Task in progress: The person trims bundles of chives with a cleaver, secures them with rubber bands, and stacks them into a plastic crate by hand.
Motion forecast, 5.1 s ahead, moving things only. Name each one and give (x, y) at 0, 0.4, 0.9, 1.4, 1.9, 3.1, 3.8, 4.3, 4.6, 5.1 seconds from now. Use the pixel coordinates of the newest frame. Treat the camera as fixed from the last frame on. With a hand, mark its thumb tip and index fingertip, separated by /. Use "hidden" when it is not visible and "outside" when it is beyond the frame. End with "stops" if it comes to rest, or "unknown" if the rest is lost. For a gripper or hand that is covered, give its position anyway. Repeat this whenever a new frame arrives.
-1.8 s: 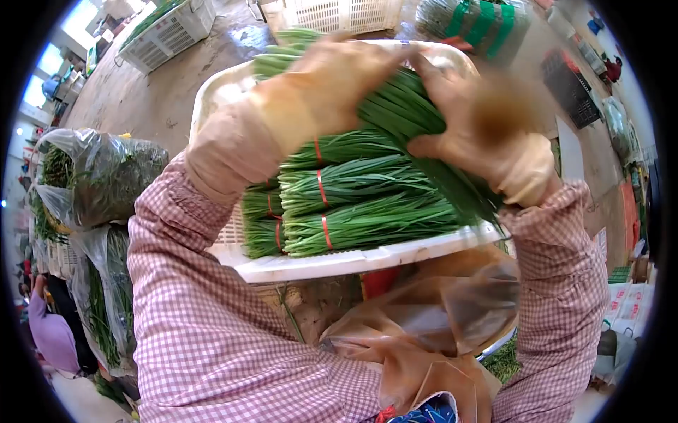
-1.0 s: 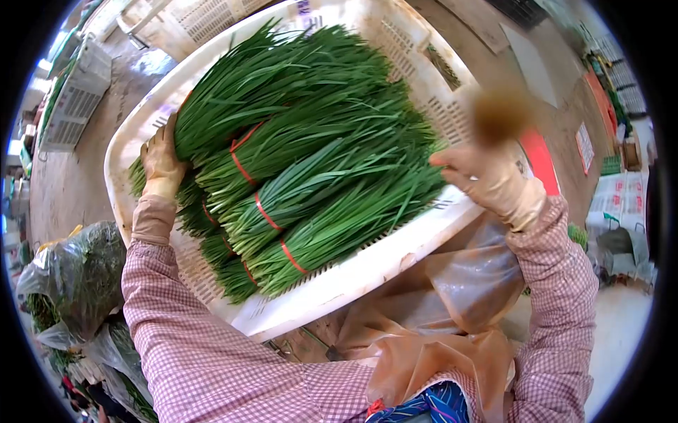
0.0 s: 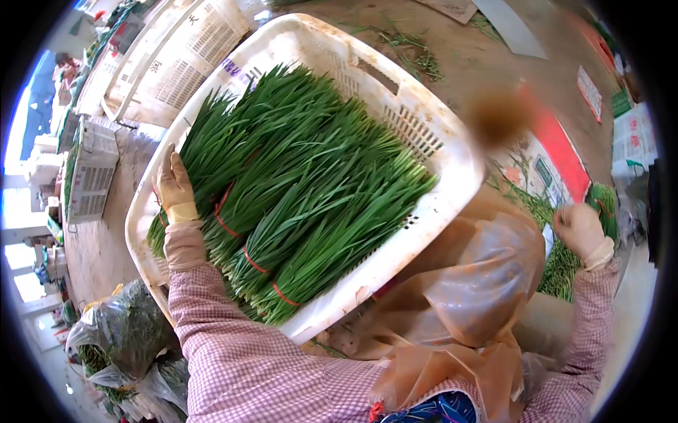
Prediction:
chive bundle with red band: (206, 150) (174, 147) (191, 155) (199, 151) (202, 144) (198, 157) (196, 158) (296, 322) stops
left hand: (176, 156)/(173, 144) (196, 175)/(173, 158) (193, 173)/(176, 158) (193, 176)/(176, 160) (200, 179)/(184, 157) (193, 175)/(181, 158) (201, 182)/(187, 162) (192, 171)/(183, 155) (266, 150)/(246, 118) (573, 217)/(585, 205)
right hand: (561, 229)/(561, 221) (290, 121)/(293, 122) (219, 126)/(226, 122) (231, 135)/(240, 137) (250, 119)/(250, 122) (254, 107)/(256, 113) (246, 120)/(244, 123) (609, 89)/(599, 75) (550, 265)/(548, 245) (599, 244)/(607, 236)

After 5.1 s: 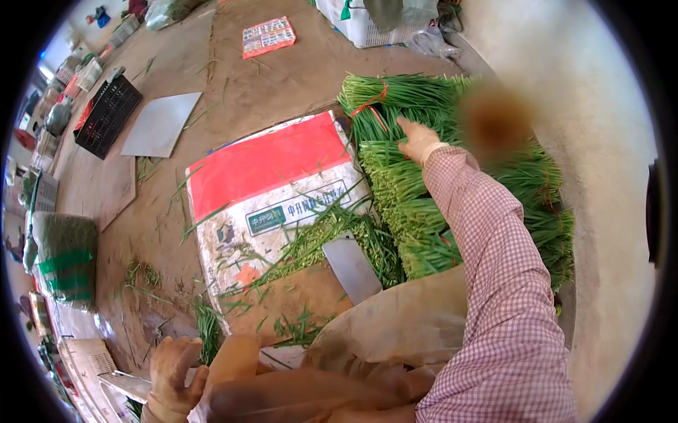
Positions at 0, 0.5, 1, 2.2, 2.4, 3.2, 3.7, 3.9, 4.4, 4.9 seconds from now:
chive bundle with red band: (408, 95) (377, 106) (307, 138) outside outside outside outside outside outside outside
left hand: (204, 373)/(197, 347) (235, 350)/(222, 327) (193, 314)/(238, 296) outside outside outside outside outside outside outside
right hand: (401, 148)/(401, 120) (381, 102)/(373, 77) (317, 172)/(301, 142) outside outside outside outside outside (338, 407)/(331, 395) outside

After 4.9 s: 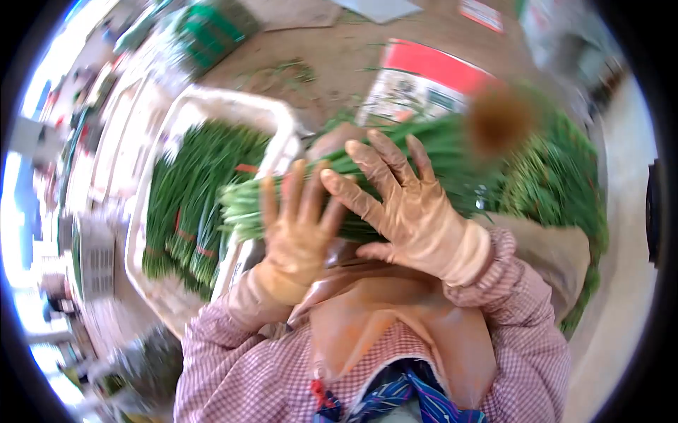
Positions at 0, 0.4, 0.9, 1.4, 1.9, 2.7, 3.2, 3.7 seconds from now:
chive bundle with red band: (355, 188) (348, 157) (355, 77) (168, 229) (181, 225) (181, 216) (189, 213) hidden
left hand: (329, 216)/(339, 181) (315, 243)/(298, 215) (257, 248)/(256, 221) (166, 298)/(156, 291) (177, 287)/(162, 278) (183, 244)/(155, 222) (180, 243)/(156, 221) unknown
right hand: (363, 237)/(341, 168) (369, 206)/(361, 132) (344, 130)/(339, 57) (166, 233)/(141, 231) (168, 237)/(156, 239) (174, 169)/(179, 170) (165, 159)/(172, 158) unknown

